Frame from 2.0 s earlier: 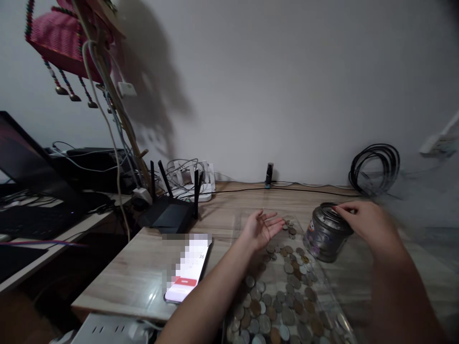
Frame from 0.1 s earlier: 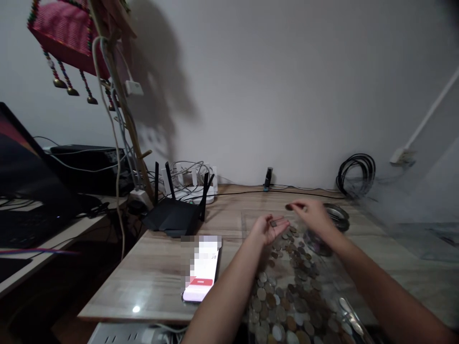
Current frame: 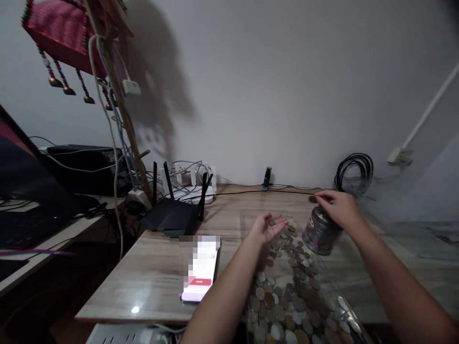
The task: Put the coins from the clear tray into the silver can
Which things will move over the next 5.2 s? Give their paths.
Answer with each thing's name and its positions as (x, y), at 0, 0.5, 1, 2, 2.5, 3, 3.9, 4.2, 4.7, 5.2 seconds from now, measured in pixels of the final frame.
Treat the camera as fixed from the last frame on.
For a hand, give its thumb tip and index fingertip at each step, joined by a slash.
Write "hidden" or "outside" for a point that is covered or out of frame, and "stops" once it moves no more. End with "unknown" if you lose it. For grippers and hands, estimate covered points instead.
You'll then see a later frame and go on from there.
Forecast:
dark round coin: (313, 199) (320, 204) (323, 203) hidden hidden hidden hidden hidden hidden hidden
dark round coin: hidden hidden hidden (273, 228) (267, 225) (319, 199) hidden hidden hidden hidden
left hand: (272, 216)/(281, 216) (269, 210)/(283, 215) (267, 208)/(280, 211) (254, 209)/(264, 209) (257, 233)/(259, 227) unknown
right hand: (313, 199)/(310, 201) (318, 207)/(314, 206) (322, 205)/(321, 206) (276, 227)/(274, 226) (269, 227)/(267, 224) (312, 203)/(312, 204) (287, 241)/(283, 237) (277, 250)/(274, 247) (329, 209)/(327, 209) (307, 206)/(302, 205)

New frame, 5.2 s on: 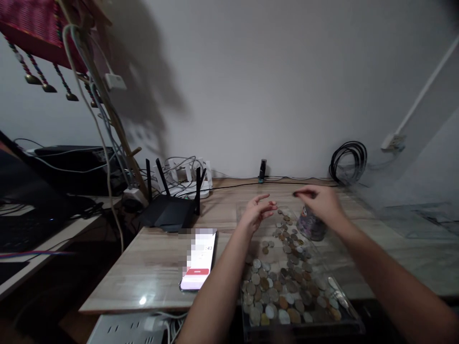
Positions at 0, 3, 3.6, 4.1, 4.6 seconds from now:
left hand: (271, 203)/(269, 196) (267, 264)/(270, 265) (289, 302)/(285, 279) (294, 289)/(290, 278) (293, 287)/(291, 279)
right hand: (299, 194)/(295, 194) (301, 274)/(287, 266) (314, 300)/(305, 289) (328, 309)/(313, 301) (335, 307)/(327, 308)

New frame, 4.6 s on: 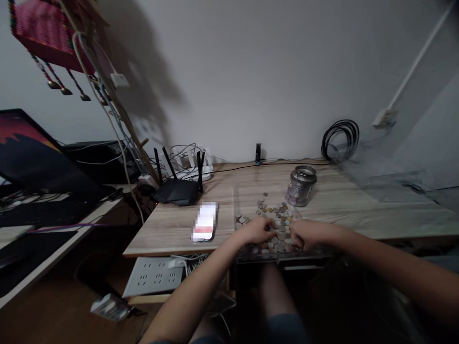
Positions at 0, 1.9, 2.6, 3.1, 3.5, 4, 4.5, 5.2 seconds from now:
silver coin: hidden (270, 181) (274, 190) (284, 173) (304, 168) hidden hidden hidden
left hand: (276, 235)/(276, 231) (270, 179)/(271, 189) (276, 185)/(276, 195) (272, 186)/(276, 188) (274, 188)/(275, 194) (272, 184)/(278, 189) (271, 190)/(276, 188) (263, 180)/(276, 185)

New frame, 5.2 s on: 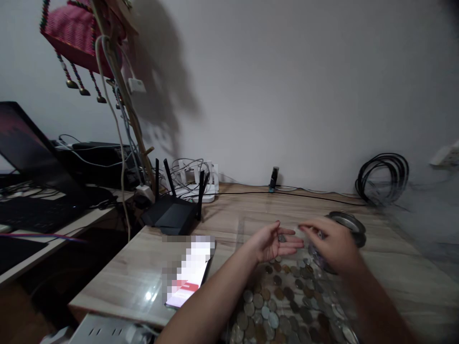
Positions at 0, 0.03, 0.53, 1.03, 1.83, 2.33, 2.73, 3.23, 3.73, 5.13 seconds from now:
dark round coin: (301, 227) (313, 221) hidden hidden hidden hidden hidden hidden hidden hidden
dark round coin: (282, 239) (282, 239) (285, 235) (343, 219) hidden hidden hidden hidden hidden hidden
small brown coin: hidden hidden hidden hidden hidden (279, 238) (279, 236) (297, 217) (334, 213) hidden
left hand: (279, 221)/(296, 233) (279, 221)/(296, 233) (272, 212)/(293, 223) (276, 224)/(283, 228) (272, 253)/(274, 253) unknown
right hand: (308, 226)/(302, 226) (317, 223)/(312, 223) (300, 230)/(295, 227) (348, 217)/(347, 220) (288, 240)/(284, 240) (342, 218)/(343, 219) (285, 235)/(284, 232) (299, 218)/(299, 219) (336, 215)/(336, 216) (336, 216)/(336, 221)

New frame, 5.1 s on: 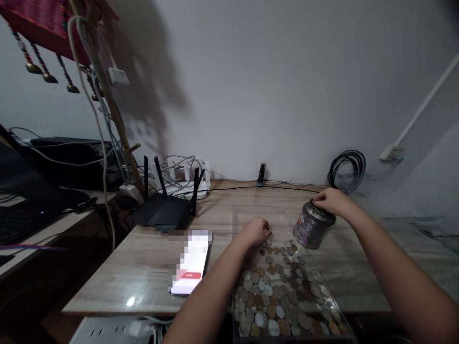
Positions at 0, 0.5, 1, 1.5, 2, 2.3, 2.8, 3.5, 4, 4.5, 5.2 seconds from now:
small brown coin: hidden hidden hidden hidden (275, 248) (289, 225) hidden hidden hidden hidden hidden
left hand: (270, 233)/(269, 232) (267, 238)/(267, 237) (269, 250)/(271, 243) (263, 246)/(268, 244) (262, 230)/(267, 228) (262, 229)/(267, 229) (277, 222)/(276, 217) (266, 244)/(264, 238) (259, 243)/(263, 242) (264, 237)/(264, 236) (260, 240)/(263, 238)
right hand: (315, 203)/(315, 207) (319, 206)/(318, 207) (286, 252)/(283, 250) (321, 204)/(322, 205) (277, 251)/(274, 249) (295, 225)/(291, 226) (292, 215)/(287, 213) (321, 205)/(321, 207) (290, 241)/(290, 242) (290, 246)/(286, 249) (307, 216)/(304, 216)

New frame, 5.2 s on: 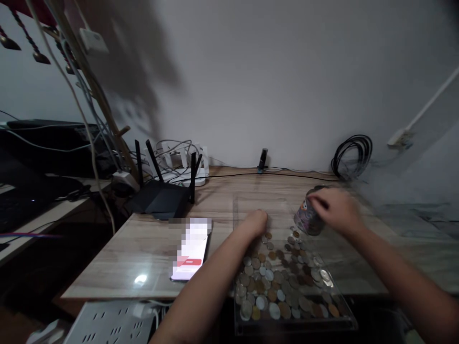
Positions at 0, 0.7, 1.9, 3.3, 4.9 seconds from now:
left hand: (261, 226)/(264, 225) (260, 253)/(264, 255) (213, 258)/(214, 249) (247, 253)/(253, 253) (279, 205)/(279, 204)
right hand: (311, 203)/(307, 202) (305, 267)/(304, 270) (245, 307)/(237, 285) unknown

